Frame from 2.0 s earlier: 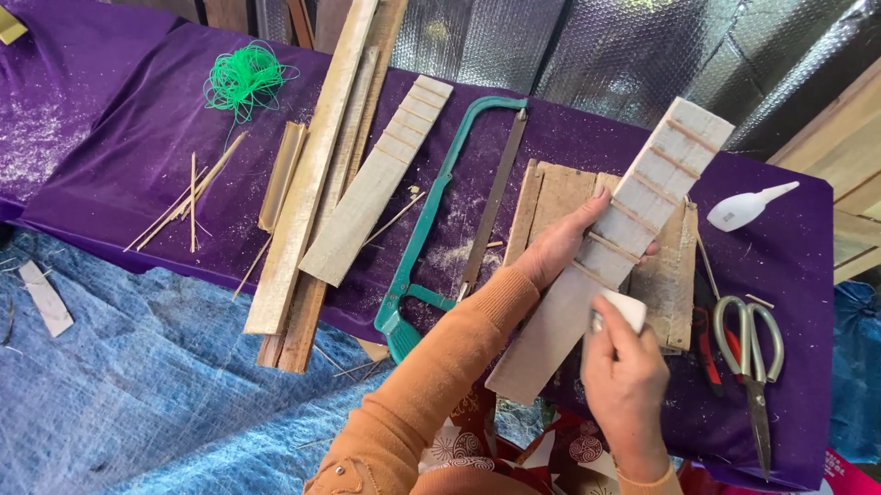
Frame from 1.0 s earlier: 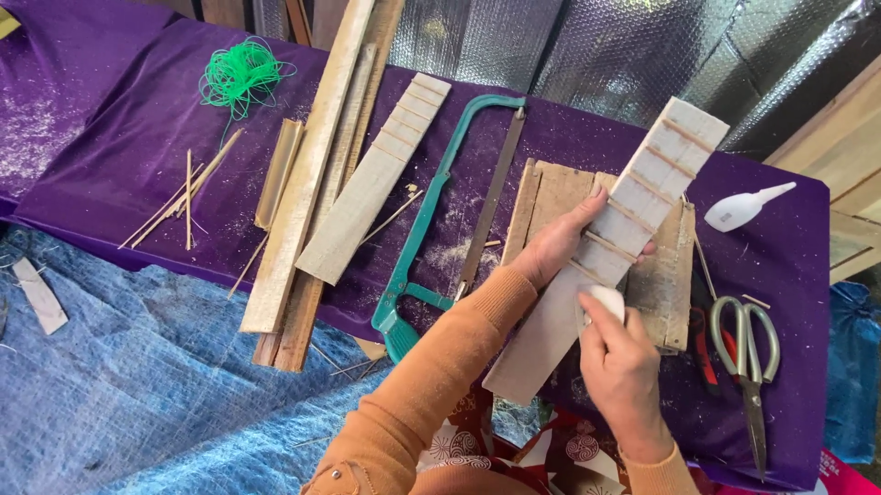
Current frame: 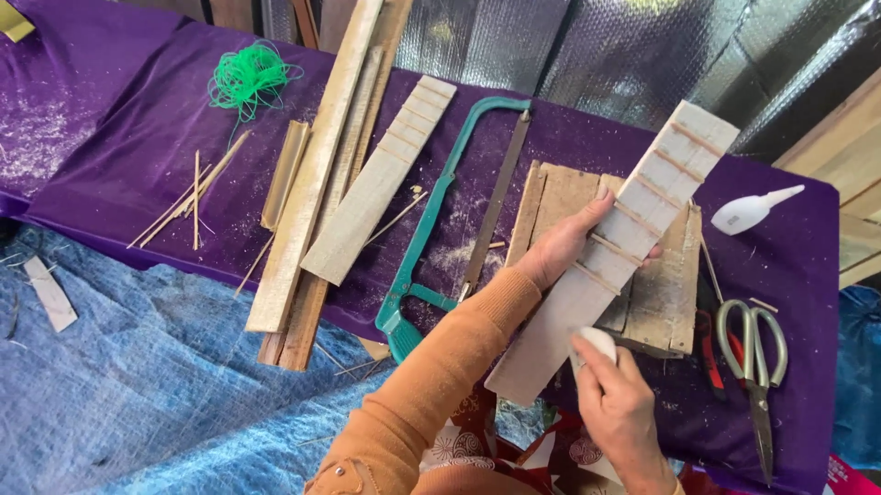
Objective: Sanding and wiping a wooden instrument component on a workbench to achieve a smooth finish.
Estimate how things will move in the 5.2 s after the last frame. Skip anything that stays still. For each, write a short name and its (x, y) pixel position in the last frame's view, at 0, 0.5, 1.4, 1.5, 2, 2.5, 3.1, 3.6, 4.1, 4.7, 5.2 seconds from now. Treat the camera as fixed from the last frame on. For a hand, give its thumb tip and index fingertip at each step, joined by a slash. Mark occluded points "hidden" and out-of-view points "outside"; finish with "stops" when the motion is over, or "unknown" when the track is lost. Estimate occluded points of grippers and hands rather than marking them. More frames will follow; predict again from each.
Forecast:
large wooden fretboard: (613, 252) (612, 252) (650, 154) (645, 142) (655, 179) (654, 187) (652, 186) (650, 181) (653, 183) stops
folded white sandpaper: (595, 348) (577, 364) (640, 317) (673, 312) (665, 276) (628, 227) (633, 229) (605, 256) (574, 279) (565, 306) (603, 285)
left hand: (608, 192)/(656, 219) (606, 192)/(655, 216) (590, 151)/(684, 187) (584, 140)/(669, 176) (613, 171)/(665, 206) (614, 178)/(640, 196) (611, 178)/(631, 184) (616, 172)/(656, 204) stops
right hand: (587, 364)/(573, 342) (572, 382)/(558, 360) (594, 331)/(594, 317) (620, 320)/(640, 303) (627, 285)/(637, 264) (603, 248)/(604, 222) (603, 248)/(609, 222) (579, 272)/(583, 245) (559, 287)/(553, 264) (559, 320)/(550, 301) (591, 298)/(586, 275)

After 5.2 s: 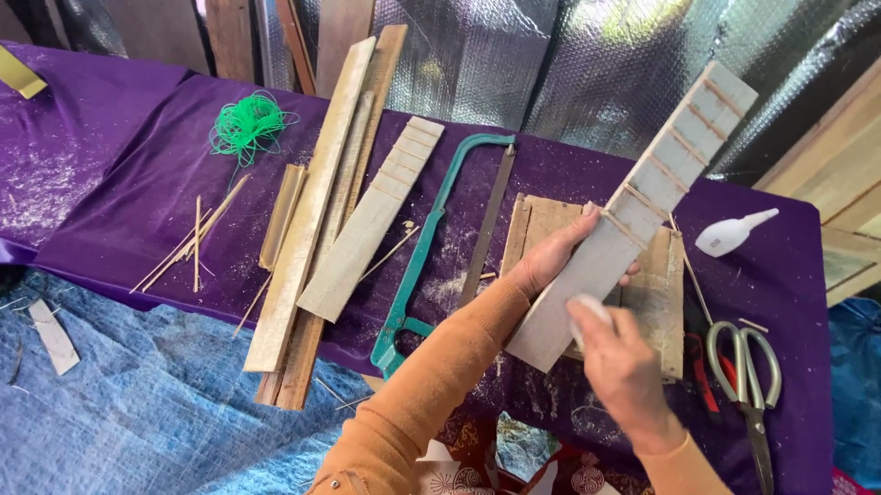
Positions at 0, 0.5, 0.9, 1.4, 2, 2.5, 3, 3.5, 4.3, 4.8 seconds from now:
large wooden fretboard: (632, 217) (632, 213) (631, 217) (634, 222) (632, 220) (627, 218) (632, 222) (621, 231) (638, 260) (641, 263)
folded white sandpaper: (589, 312) (581, 321) (609, 305) (620, 302) (574, 341) (644, 250) (659, 265) (693, 326) (643, 271) (640, 263)
left hand: (592, 208)/(639, 232) (593, 207)/(637, 231) (595, 209)/(635, 236) (599, 208)/(622, 245) (599, 209)/(639, 231) (606, 208)/(621, 222) (600, 208)/(624, 249) (576, 231)/(638, 255) (590, 254)/(637, 303) (592, 255)/(639, 303)
right hand: (579, 325)/(573, 303) (570, 333)/(565, 310) (591, 319)/(591, 296) (598, 317)/(599, 294) (568, 357)/(559, 337) (629, 262)/(617, 241) (640, 279)/(636, 255) (664, 330)/(667, 311) (641, 293)/(659, 266) (625, 275)/(659, 258)

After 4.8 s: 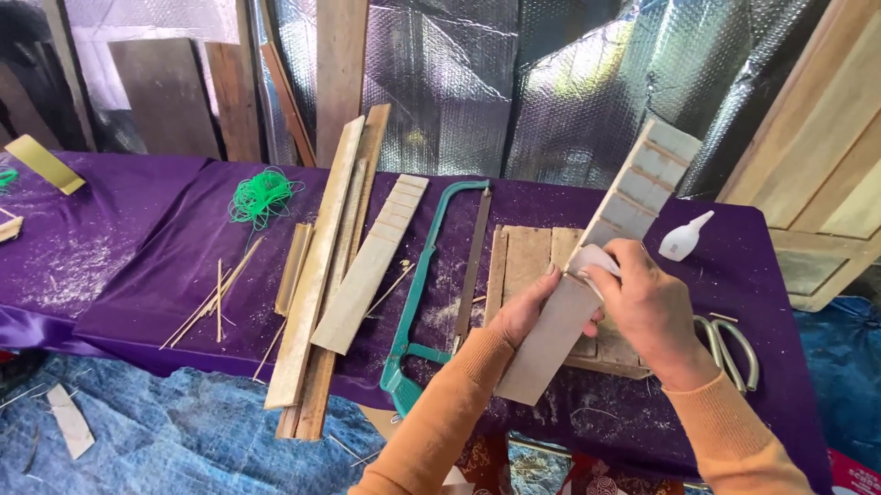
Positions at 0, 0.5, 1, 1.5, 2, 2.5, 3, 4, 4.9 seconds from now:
folded white sandpaper: (593, 261) (595, 262) (653, 317) (644, 333) (649, 324) (624, 253) (632, 259) (661, 271) (627, 260)
left hand: (554, 261)/(602, 298) (557, 269)/(597, 290) (550, 268)/(600, 289) (552, 262)/(601, 286) (552, 267)/(603, 290) (552, 266)/(600, 301) (552, 267)/(597, 303) (562, 275)/(603, 301) (563, 276)/(603, 300)
right hand: (584, 273)/(607, 254) (592, 271)/(614, 260) (633, 315)/(649, 312) (628, 325)/(627, 319) (629, 323)/(634, 317) (609, 251)/(633, 258) (624, 256)/(645, 261) (662, 278)/(683, 277) (628, 266)/(645, 270)

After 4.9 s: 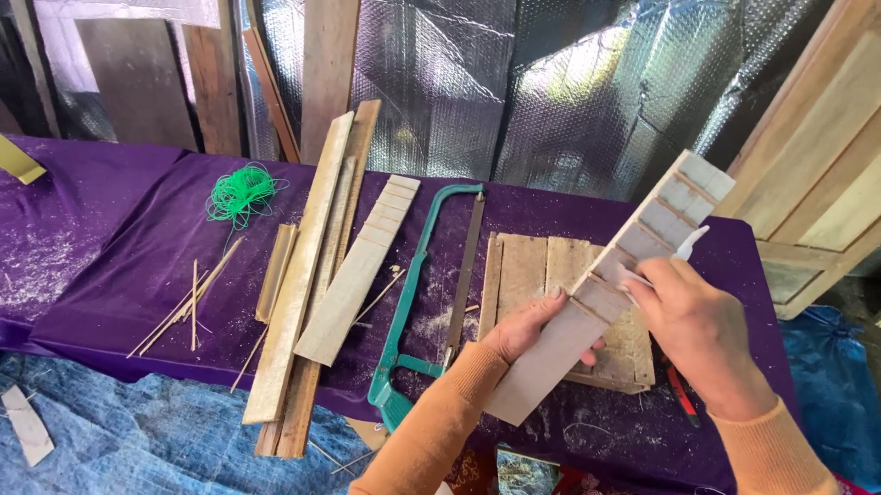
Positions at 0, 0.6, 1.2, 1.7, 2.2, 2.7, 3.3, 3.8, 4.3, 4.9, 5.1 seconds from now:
large wooden fretboard: (606, 287) (608, 289) (573, 270) (575, 330) (537, 386) (556, 468) (538, 423) (513, 360) (514, 347) stops
folded white sandpaper: (630, 278) (650, 235) (595, 392) (577, 437) (592, 454) (608, 430) (608, 389) (591, 319) (550, 286) (544, 283) (554, 289)
left hand: (563, 292)/(602, 316) (561, 292)/(604, 317) (535, 269)/(589, 288) (531, 299)/(589, 327) (508, 321)/(568, 326) (550, 393)/(588, 413) (553, 338)/(592, 361) (534, 267)/(576, 304) (534, 270)/(566, 305) stops
right hand: (631, 284)/(648, 289) (647, 237)/(667, 237) (578, 389)/(582, 361) (563, 439)/(561, 422) (577, 456)/(583, 437) (613, 432)/(619, 422) (619, 389)/(625, 384) (594, 324)/(604, 321) (557, 289)/(566, 285) (555, 286)/(563, 285) (559, 293)/(570, 294)

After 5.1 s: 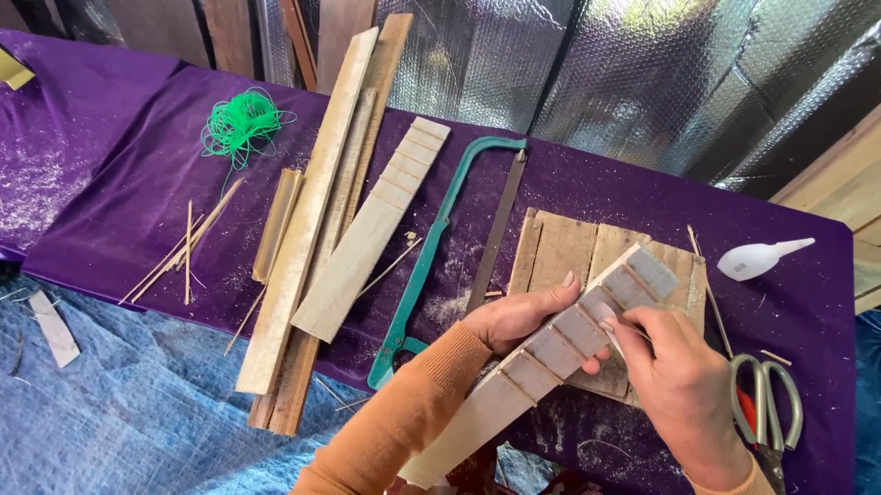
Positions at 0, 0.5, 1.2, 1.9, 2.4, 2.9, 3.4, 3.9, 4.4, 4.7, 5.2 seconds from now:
folded white sandpaper: (607, 318) (597, 309) (598, 307) (619, 321) (630, 332) (613, 323) (647, 312) (652, 312) (649, 310) (625, 285) (631, 288)
left hand: (579, 283)/(613, 328) (578, 276)/(612, 337) (579, 275)/(611, 325) (575, 273)/(617, 328) (580, 275)/(622, 330) (579, 275)/(616, 337) (585, 281)/(628, 320) (583, 283)/(625, 323) (584, 286)/(627, 323) (583, 284)/(624, 323) (578, 279)/(620, 311)
right hand: (613, 324)/(628, 329) (608, 316)/(617, 318) (609, 314)/(619, 319) (625, 327)/(640, 329) (635, 338)/(653, 342) (616, 333)/(633, 333) (654, 315)/(669, 319) (654, 317)/(669, 319) (655, 314)/(668, 321) (633, 287)/(649, 297) (642, 291)/(655, 297)

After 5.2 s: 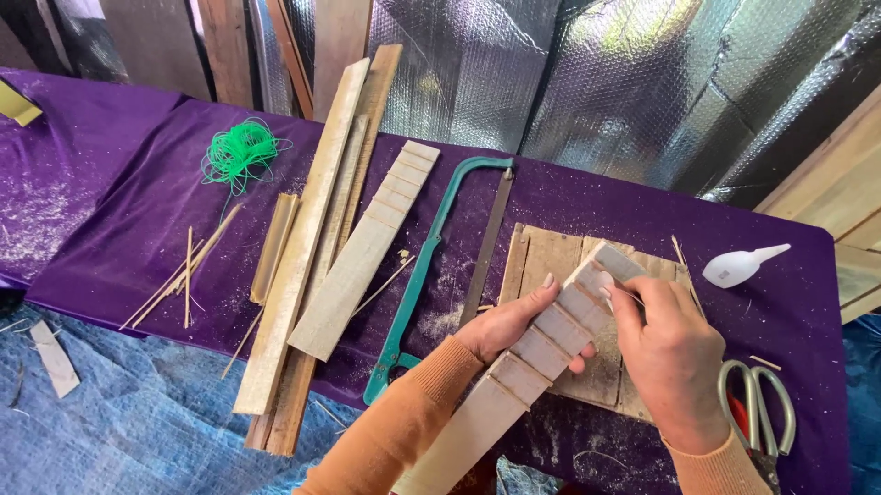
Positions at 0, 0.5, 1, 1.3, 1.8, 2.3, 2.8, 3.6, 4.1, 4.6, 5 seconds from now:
folded white sandpaper: (606, 285) (593, 276) (594, 283) (640, 310) (625, 307) (638, 315) (637, 316) (655, 286) (628, 268) (623, 260) (633, 267)
left hand: (556, 279)/(599, 308) (560, 280)/(600, 322) (563, 283)/(601, 326) (558, 281)/(603, 319) (559, 283)/(602, 316) (559, 284)/(606, 319) (558, 282)/(603, 317) (560, 283)/(606, 322) stops
right hand: (616, 287)/(628, 293) (599, 280)/(614, 285) (603, 287)/(615, 293) (635, 321)/(652, 316) (631, 314)/(645, 315) (636, 327)/(653, 327) (636, 328)/(656, 326) (650, 293)/(668, 283) (624, 273)/(643, 267) (615, 265)/(635, 263) (634, 270)/(647, 265)

